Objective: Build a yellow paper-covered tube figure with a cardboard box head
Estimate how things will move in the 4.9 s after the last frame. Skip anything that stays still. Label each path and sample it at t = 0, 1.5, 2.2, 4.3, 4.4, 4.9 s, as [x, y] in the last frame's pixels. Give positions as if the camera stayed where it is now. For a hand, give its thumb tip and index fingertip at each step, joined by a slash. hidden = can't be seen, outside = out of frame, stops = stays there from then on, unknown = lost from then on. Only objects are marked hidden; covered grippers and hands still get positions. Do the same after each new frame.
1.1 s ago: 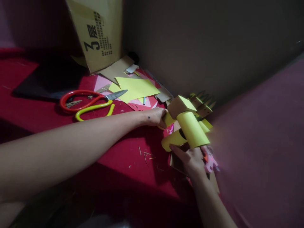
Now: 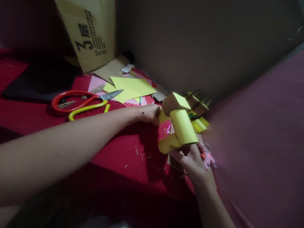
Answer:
short yellow paper-covered tube: [169, 144] [169, 144] [181, 146] [185, 145] stops
left hand: [158, 126]/[161, 120] [164, 127]/[161, 121] [167, 130]/[164, 121] [161, 133]/[165, 126] [164, 132]/[165, 127] [162, 129]/[163, 120]
right hand: [169, 150]/[174, 143] [172, 144]/[191, 127] [186, 146]/[202, 130] [186, 143]/[211, 123] [183, 144]/[205, 122] [182, 147]/[199, 120]

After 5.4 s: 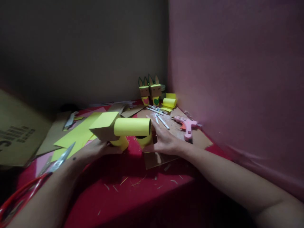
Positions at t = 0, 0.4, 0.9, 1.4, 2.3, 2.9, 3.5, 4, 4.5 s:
right hand: [144, 151]/[143, 116] [144, 149]/[140, 127] [145, 150]/[141, 126] [143, 148]/[146, 114] [137, 135]/[141, 116] [138, 132]/[139, 119] [138, 132]/[140, 117] [138, 130]/[141, 115] [135, 145]/[143, 110]

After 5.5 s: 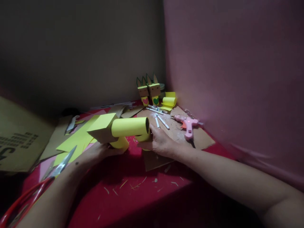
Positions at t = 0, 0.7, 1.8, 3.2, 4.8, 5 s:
yellow tube figure with cardboard box head: [114, 128] [116, 128] [118, 127] [127, 126] [121, 124] [122, 125]
left hand: [125, 150]/[124, 141] [125, 150]/[124, 141] [126, 150]/[125, 139] [118, 156]/[125, 139] stops
right hand: [139, 146]/[137, 130] [141, 145]/[137, 132] [142, 147]/[141, 133] [151, 141]/[145, 120] [157, 119]/[160, 121] [156, 119]/[159, 120]

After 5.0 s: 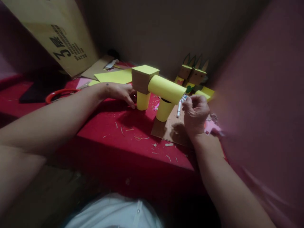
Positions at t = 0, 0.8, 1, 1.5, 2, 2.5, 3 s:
yellow tube figure with cardboard box head: [152, 85] [156, 84] [155, 84] [149, 84] [115, 55] [119, 98] [118, 98]
scissors with red and yellow handles: [67, 94] [67, 94] [67, 94] [67, 94] [67, 94] [77, 92] [30, 71]
left hand: [136, 108]/[148, 101] [135, 108]/[147, 102] [135, 109]/[144, 104] [141, 108]/[140, 104] [68, 74]/[75, 69] [69, 95]/[76, 93] [49, 75]/[55, 64]
right hand: [188, 97]/[189, 100] [196, 94]/[195, 98] [204, 91]/[204, 95] [136, 87]/[135, 65] [117, 15]/[118, 26] [124, 76]/[119, 79] [124, 78]/[119, 84]

